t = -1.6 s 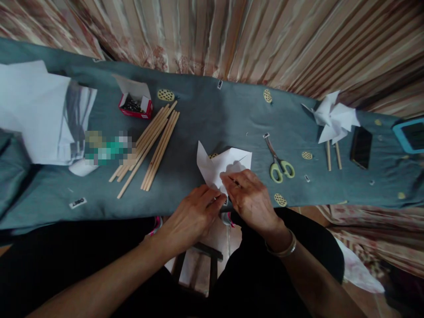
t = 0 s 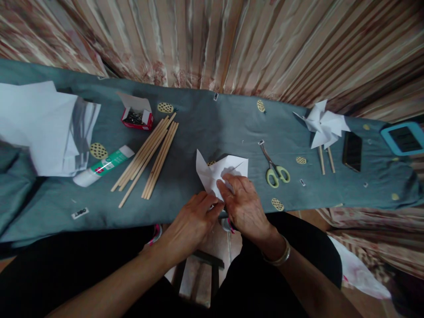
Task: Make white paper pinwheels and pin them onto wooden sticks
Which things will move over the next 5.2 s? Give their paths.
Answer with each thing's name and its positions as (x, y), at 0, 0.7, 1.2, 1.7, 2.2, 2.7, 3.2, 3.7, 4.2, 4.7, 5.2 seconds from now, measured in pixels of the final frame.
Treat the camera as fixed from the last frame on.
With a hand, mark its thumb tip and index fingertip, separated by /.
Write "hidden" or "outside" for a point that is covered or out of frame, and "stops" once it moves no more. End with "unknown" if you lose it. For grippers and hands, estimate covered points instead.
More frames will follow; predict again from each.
white paper pinwheel: (219, 176) (219, 178) (219, 175) (222, 186) (221, 185) (220, 184) (219, 181) stops
left hand: (215, 214)/(225, 208) (214, 211)/(225, 205) (200, 198)/(211, 189) (208, 198)/(218, 190) (220, 213)/(225, 208) (220, 216)/(226, 212) (218, 217)/(230, 210) stops
right hand: (223, 194)/(217, 182) (239, 181)/(227, 168) (247, 165)/(243, 152) (251, 193)/(250, 184) (250, 204)/(238, 197) (246, 204)/(238, 202) (233, 197)/(227, 196) (232, 194)/(226, 193) (230, 194)/(226, 195) (228, 196)/(223, 188) (227, 199)/(221, 186)

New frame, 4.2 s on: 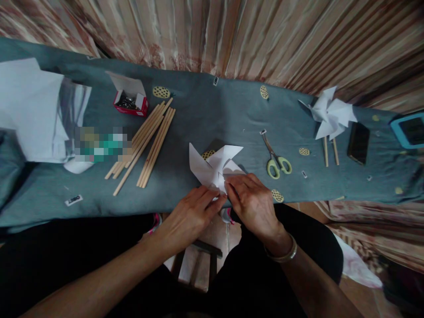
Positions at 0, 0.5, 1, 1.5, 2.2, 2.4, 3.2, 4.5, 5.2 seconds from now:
left hand: (213, 205)/(226, 200) (214, 206)/(226, 199) (215, 207)/(226, 199) (215, 208)/(225, 199) (216, 207)/(225, 199) (215, 207)/(225, 198) (191, 187)/(195, 186) (186, 173)/(188, 174) (191, 182)/(186, 166)
right hand: (228, 185)/(224, 185) (226, 187)/(221, 178) (224, 189)/(219, 176) (224, 188)/(219, 175) (223, 189)/(219, 174) (224, 190)/(219, 174) (224, 188)/(217, 176) (234, 196)/(219, 173) (226, 192)/(219, 172)

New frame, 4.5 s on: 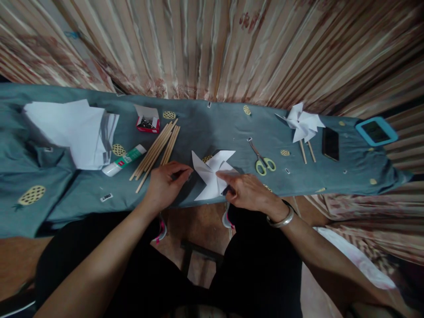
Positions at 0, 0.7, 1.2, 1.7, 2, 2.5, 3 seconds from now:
left hand: (192, 170)/(193, 173) (196, 176)/(191, 167) (197, 175)/(193, 166) (197, 170)/(204, 171) (198, 174)/(202, 173) (201, 173)/(202, 178) (212, 181)/(207, 180)
right hand: (230, 190)/(217, 173) (224, 187)/(217, 172) (224, 185)/(219, 171) (218, 192)/(213, 179) (216, 195)/(211, 177) stops

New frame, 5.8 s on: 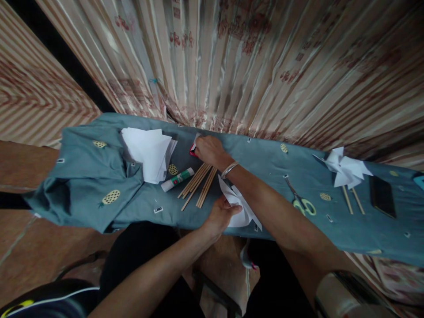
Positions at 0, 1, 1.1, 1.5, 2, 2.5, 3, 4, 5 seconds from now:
white paper pinwheel: (238, 205) (242, 199) (244, 199) (248, 196) (251, 195) (256, 202) (251, 201) stops
small metal thumbtack: hidden (259, 177) (269, 195) (280, 197) (274, 201) (268, 205) (262, 209) (254, 208) (254, 208)
left hand: (247, 208)/(241, 196) (249, 206)/(241, 196) (250, 206)/(242, 197) (254, 206)/(244, 197) (256, 210)/(245, 198) (260, 213)/(250, 208) (258, 209)/(251, 208) (258, 213)/(253, 206) (256, 213)/(252, 206)

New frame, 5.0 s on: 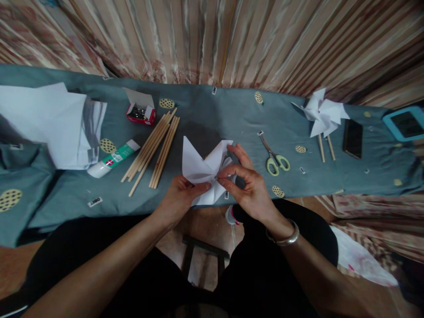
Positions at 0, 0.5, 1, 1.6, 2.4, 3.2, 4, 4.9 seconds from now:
left hand: (215, 184)/(213, 176) (217, 181)/(212, 176) (214, 179)/(208, 177) (215, 181)/(211, 178) (212, 180)/(210, 178) (211, 179)/(209, 179) (211, 180)/(209, 176) (168, 149)/(170, 141)
right hand: (221, 179)/(219, 180) (218, 181)/(216, 181) (217, 179)/(222, 171) (215, 183)/(240, 140) (213, 181)/(229, 143) (213, 181)/(223, 151) (212, 178)/(221, 155) (223, 178)/(233, 148)

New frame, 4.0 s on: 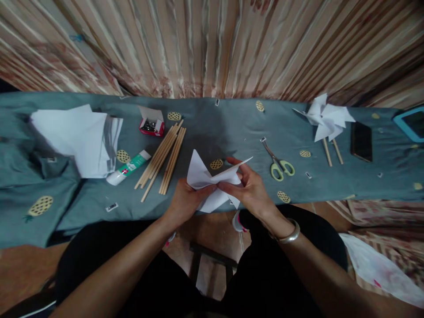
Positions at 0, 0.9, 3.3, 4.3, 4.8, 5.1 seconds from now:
white paper pinwheel: (216, 183) (221, 180) (259, 195) (228, 176) (216, 177) (213, 175)
wooden stick: hidden (171, 164) (224, 186) (206, 190) (193, 192) (187, 193)
left hand: (217, 186)/(214, 182) (176, 158)/(177, 150) (212, 193)/(221, 187) (206, 191)/(212, 189) (216, 195)/(211, 179) (216, 184)/(211, 174)
right hand: (217, 184)/(225, 161) (228, 184)/(236, 155) (264, 192)/(282, 152) (236, 174)/(243, 152) (223, 178)/(227, 157) (219, 177)/(224, 155)

